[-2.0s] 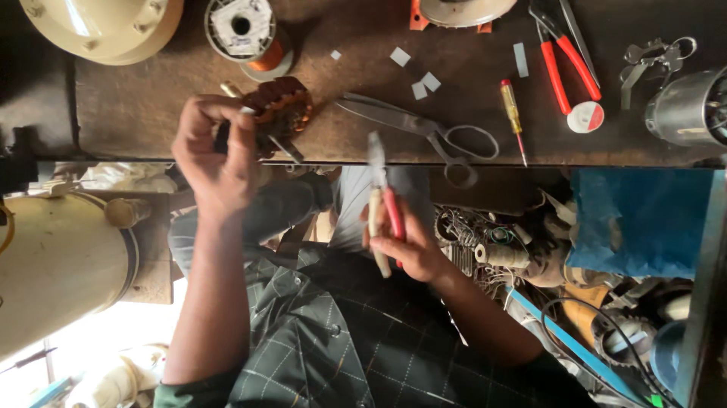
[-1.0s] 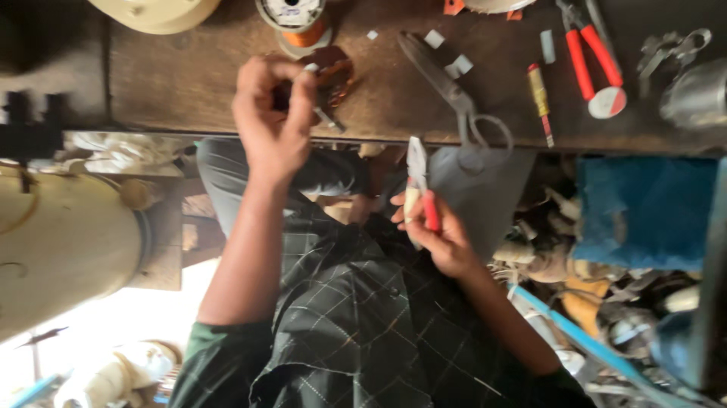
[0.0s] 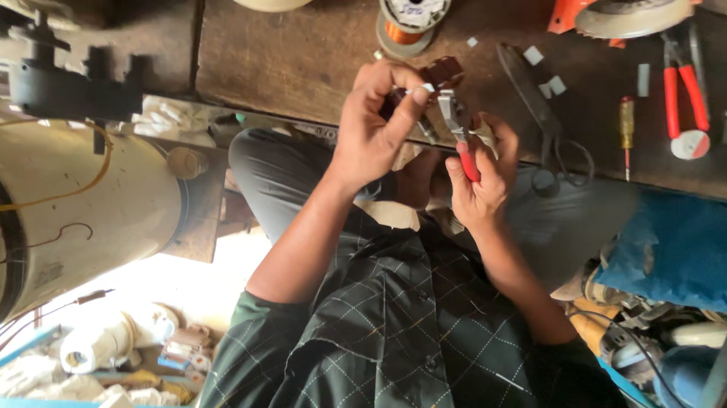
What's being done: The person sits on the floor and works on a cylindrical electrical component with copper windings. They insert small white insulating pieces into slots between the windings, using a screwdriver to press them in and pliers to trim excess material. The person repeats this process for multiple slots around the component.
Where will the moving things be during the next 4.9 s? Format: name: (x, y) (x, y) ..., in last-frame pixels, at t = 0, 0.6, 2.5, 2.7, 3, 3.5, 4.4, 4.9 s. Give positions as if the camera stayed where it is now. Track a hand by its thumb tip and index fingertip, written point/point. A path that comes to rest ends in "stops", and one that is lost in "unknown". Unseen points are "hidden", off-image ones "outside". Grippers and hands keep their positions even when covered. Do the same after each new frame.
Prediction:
copper-wound stator with shaft: (426, 85) (426, 84) hidden hidden hidden (413, 78) (408, 95) (397, 121)
pliers with red and cream handles: (461, 136) (457, 138) hidden hidden hidden hidden (513, 157) (513, 157)
small white insulating piece: (428, 87) (429, 97) hidden hidden hidden hidden (429, 91) (427, 105)
right hand: (448, 157)/(461, 136) (443, 156)/(454, 146) (397, 119)/(403, 112) (405, 132)/(411, 125) (405, 136)/(409, 128) (403, 139)/(406, 129) (401, 202)/(399, 189) (430, 139)/(439, 116)

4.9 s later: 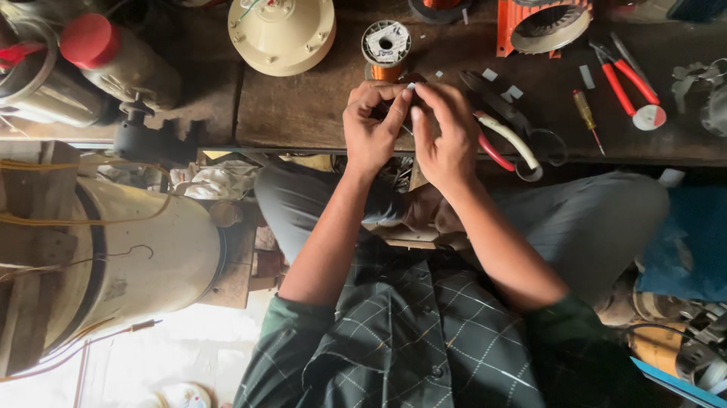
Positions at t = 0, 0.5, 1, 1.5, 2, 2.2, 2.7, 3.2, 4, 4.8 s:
copper-wound stator with shaft: (392, 104) (398, 91) (398, 89) (395, 79) (398, 80) (397, 80) (396, 78) (396, 75) (397, 71) (400, 77)
small white insulating piece: (411, 86) (416, 87) (429, 84) (426, 82) (422, 81) (422, 78) (424, 81) (420, 81) (413, 71) (416, 78)
left hand: (410, 92)/(409, 87) (403, 118)/(409, 85) (413, 108)/(389, 71) (413, 108)/(383, 62) (407, 98)/(386, 72) (408, 96)/(387, 73) (409, 90)/(391, 68) (408, 88)/(390, 68) (409, 84)/(392, 60) (411, 92)/(396, 65)
right hand: (418, 110)/(420, 89) (415, 97)/(418, 77) (440, 88)/(437, 83) (441, 92)/(446, 81) (422, 80)/(428, 69) (423, 78)/(429, 72) (426, 83)/(428, 77) (422, 80)/(421, 76) (421, 67)/(413, 67) (418, 80)/(414, 77)

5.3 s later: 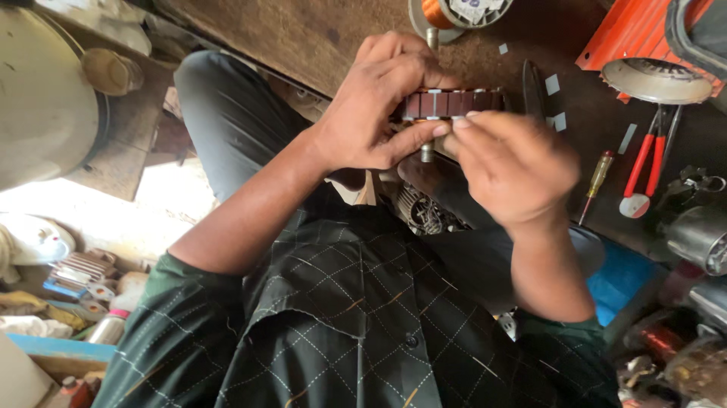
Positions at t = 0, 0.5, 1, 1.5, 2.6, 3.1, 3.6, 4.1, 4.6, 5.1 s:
copper-wound stator with shaft: (449, 105) (439, 107) (439, 108) (439, 106) hidden (451, 106) (451, 120) (447, 118) (442, 109) (429, 148)
small white insulating piece: (459, 119) (446, 126) (445, 126) (444, 124) hidden hidden (453, 136) (454, 133) (439, 155) (425, 176)
left hand: (440, 134)/(448, 85) (438, 141)/(446, 82) (439, 140)/(446, 83) (439, 140)/(446, 82) (446, 123)/(452, 70) (434, 135)/(443, 74) (433, 153)/(455, 101) (434, 148)/(455, 101) (431, 137)/(445, 90) (433, 198)/(424, 133)
right hand: (463, 137)/(470, 122) (456, 136)/(465, 126) (450, 134)/(458, 125) (450, 132)/(459, 125) (403, 122)/(402, 118) (435, 125)/(438, 125) (450, 144)/(450, 141) (451, 137)/(453, 132) (454, 127)/(456, 118) (574, 193)/(594, 187)

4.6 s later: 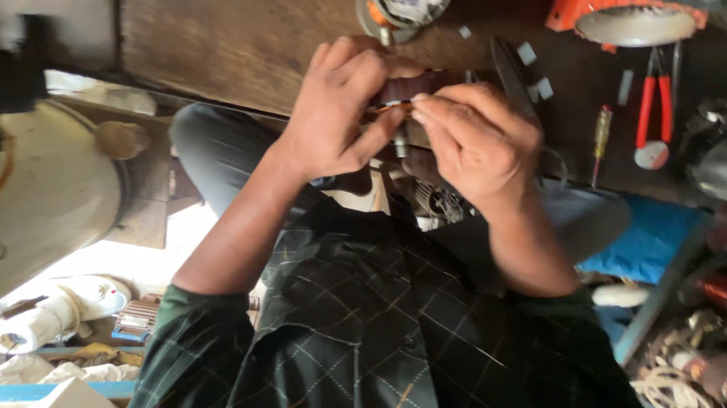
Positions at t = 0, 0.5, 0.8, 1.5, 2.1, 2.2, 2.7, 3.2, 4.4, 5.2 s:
copper-wound stator with shaft: (407, 91) (405, 134) (400, 140) (403, 126) (401, 132) (402, 133) (399, 134) (399, 133) (397, 130) (403, 127)
yellow screwdriver with red cap: (601, 139) (605, 132) (603, 140) (491, 97) (489, 115) (489, 114) (487, 117) (486, 117) (485, 111) (488, 102)
small white insulating piece: (415, 139) (407, 163) (397, 180) (403, 148) (399, 160) (399, 161) (399, 162) (400, 161) (400, 159) (405, 152)
left hand: (403, 122)/(405, 71) (421, 183)/(395, 120) (418, 190)/(388, 132) (422, 167)/(392, 102) (416, 177)/(391, 113) (415, 178)/(390, 114) (417, 175)/(387, 116) (417, 175)/(388, 116) (420, 172)/(390, 118) (413, 159)/(391, 114)
right hand: (422, 107)/(420, 97) (589, 144)/(609, 134) (596, 165)/(609, 149) (474, 110)/(494, 87) (460, 118)/(492, 107) (458, 119)/(490, 109) (453, 119)/(489, 107) (452, 121)/(488, 105) (445, 112)/(483, 97) (456, 103)/(488, 96)

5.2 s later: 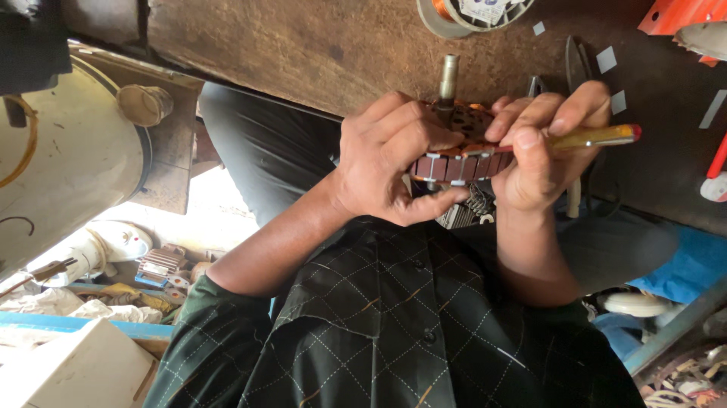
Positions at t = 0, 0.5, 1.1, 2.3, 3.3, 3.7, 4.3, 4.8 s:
copper-wound stator with shaft: (457, 150) (454, 149) (453, 148) (457, 127) (456, 130) (458, 131) (438, 131) (427, 123)
yellow screwdriver with red cap: (562, 142) (564, 142) (564, 143) (682, 149) (559, 191) (557, 195) (544, 208) (515, 183)
small white insulating piece: (458, 182) (452, 187) (452, 186) (454, 144) hidden hidden hidden hidden
left hand: (465, 189)/(449, 140) (455, 183)/(446, 143) (456, 179)/(448, 140) (454, 166)/(447, 102) (457, 154)/(439, 108) (460, 152)/(444, 114) (429, 162)/(419, 95) (420, 147)/(420, 104)
right hand: (520, 130)/(557, 123) (519, 135)/(559, 125) (518, 135)/(558, 125) (589, 109)/(605, 92) (464, 144)/(489, 112) (467, 141)/(495, 113) (465, 157)/(490, 106) (446, 140)/(462, 108)

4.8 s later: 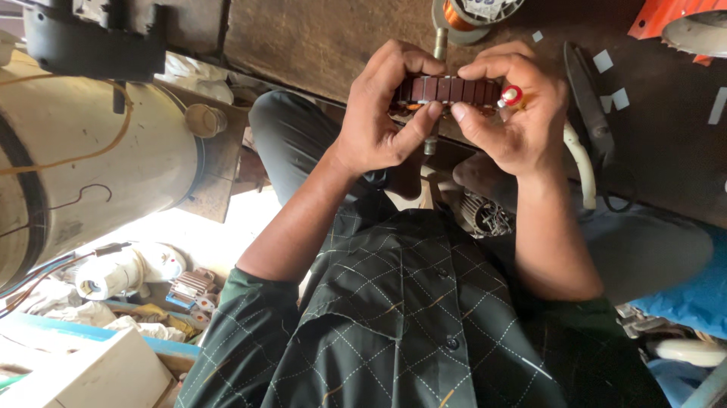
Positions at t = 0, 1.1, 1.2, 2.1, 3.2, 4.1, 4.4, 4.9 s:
copper-wound stator with shaft: (441, 92) (450, 99) (454, 101) (452, 106) (441, 101) (447, 88) stops
yellow screwdriver with red cap: (511, 97) (686, 149) (680, 150) (682, 146) (682, 146) (682, 146) (682, 146) hidden
long white insulating strip: (718, 105) (718, 105) (718, 105) (695, 217) (443, 101) (438, 101) (438, 100) (450, 104)
left hand: (434, 111)/(433, 70) (427, 126)/(442, 75) (440, 124)/(447, 71) (438, 129)/(457, 74) (451, 121)/(418, 71) (445, 138)/(445, 107) (443, 141)/(444, 108) (443, 132)/(445, 96)
right hand: (458, 109)/(471, 81) (646, 151)/(671, 136) (641, 153)/(669, 138) (687, 226)/(698, 227) (450, 117)/(464, 129) (450, 130)/(461, 138) (448, 129)/(460, 138) (469, 118)/(483, 106)

